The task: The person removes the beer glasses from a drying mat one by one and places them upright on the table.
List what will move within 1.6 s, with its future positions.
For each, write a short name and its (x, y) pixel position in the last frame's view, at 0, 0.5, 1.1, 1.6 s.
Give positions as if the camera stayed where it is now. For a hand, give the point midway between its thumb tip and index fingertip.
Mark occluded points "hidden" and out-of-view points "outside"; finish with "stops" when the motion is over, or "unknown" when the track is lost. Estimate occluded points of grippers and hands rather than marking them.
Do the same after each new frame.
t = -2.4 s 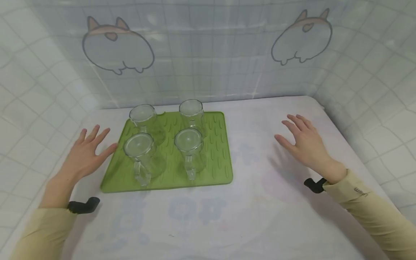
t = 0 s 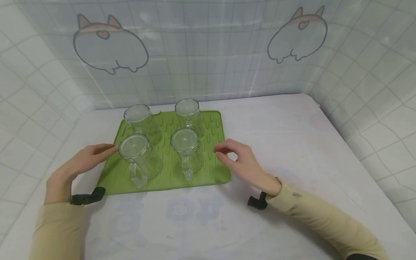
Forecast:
right hand: (210, 153) (198, 160) (184, 167) (177, 168)

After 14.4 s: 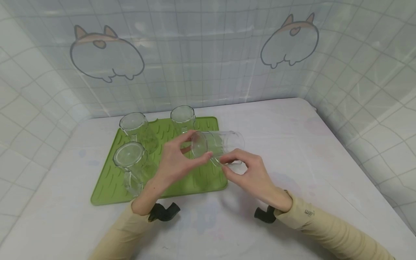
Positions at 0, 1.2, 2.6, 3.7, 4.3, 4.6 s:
clear glass beer mug with handle: (217, 144) (212, 140) (210, 137) (207, 130) (210, 131) (212, 133)
left hand: (200, 144) (193, 139) (186, 138) (180, 132) (186, 137) (189, 141)
right hand: (217, 166) (226, 153) (231, 150) (226, 150) (228, 150) (230, 149)

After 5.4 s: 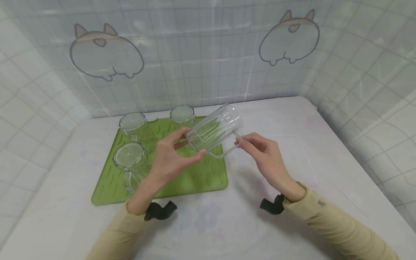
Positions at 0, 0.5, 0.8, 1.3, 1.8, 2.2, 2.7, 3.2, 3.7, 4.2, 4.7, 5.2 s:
clear glass beer mug with handle: (214, 130) (216, 131) (216, 131) (217, 132) (217, 134) (216, 137) (216, 140) (217, 141) (216, 143) (219, 139) (223, 135) (228, 131)
left hand: (194, 143) (197, 146) (199, 148) (201, 151) (203, 155) (204, 157) (206, 159) (209, 157) (208, 162) (202, 152) (160, 129) (101, 118)
right hand: (233, 142) (235, 140) (235, 140) (232, 140) (229, 143) (228, 146) (224, 152) (224, 155) (223, 155) (224, 153) (228, 147) (232, 142)

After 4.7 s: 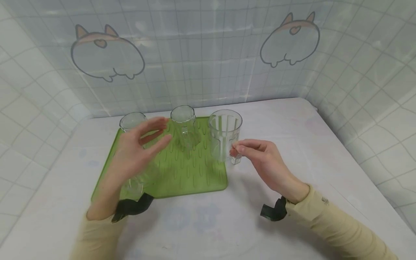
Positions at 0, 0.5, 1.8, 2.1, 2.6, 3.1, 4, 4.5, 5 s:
clear glass beer mug with handle: (224, 136) (230, 132) (246, 123) (249, 121) (257, 116) (259, 115) (273, 111) (280, 110) (287, 109)
left hand: (162, 130) (102, 118) (93, 140) (93, 144) (97, 146) (98, 147) stops
right hand: (229, 149) (234, 143) (250, 128) (254, 125) (262, 121) (264, 119) (279, 113) (286, 112) (291, 111)

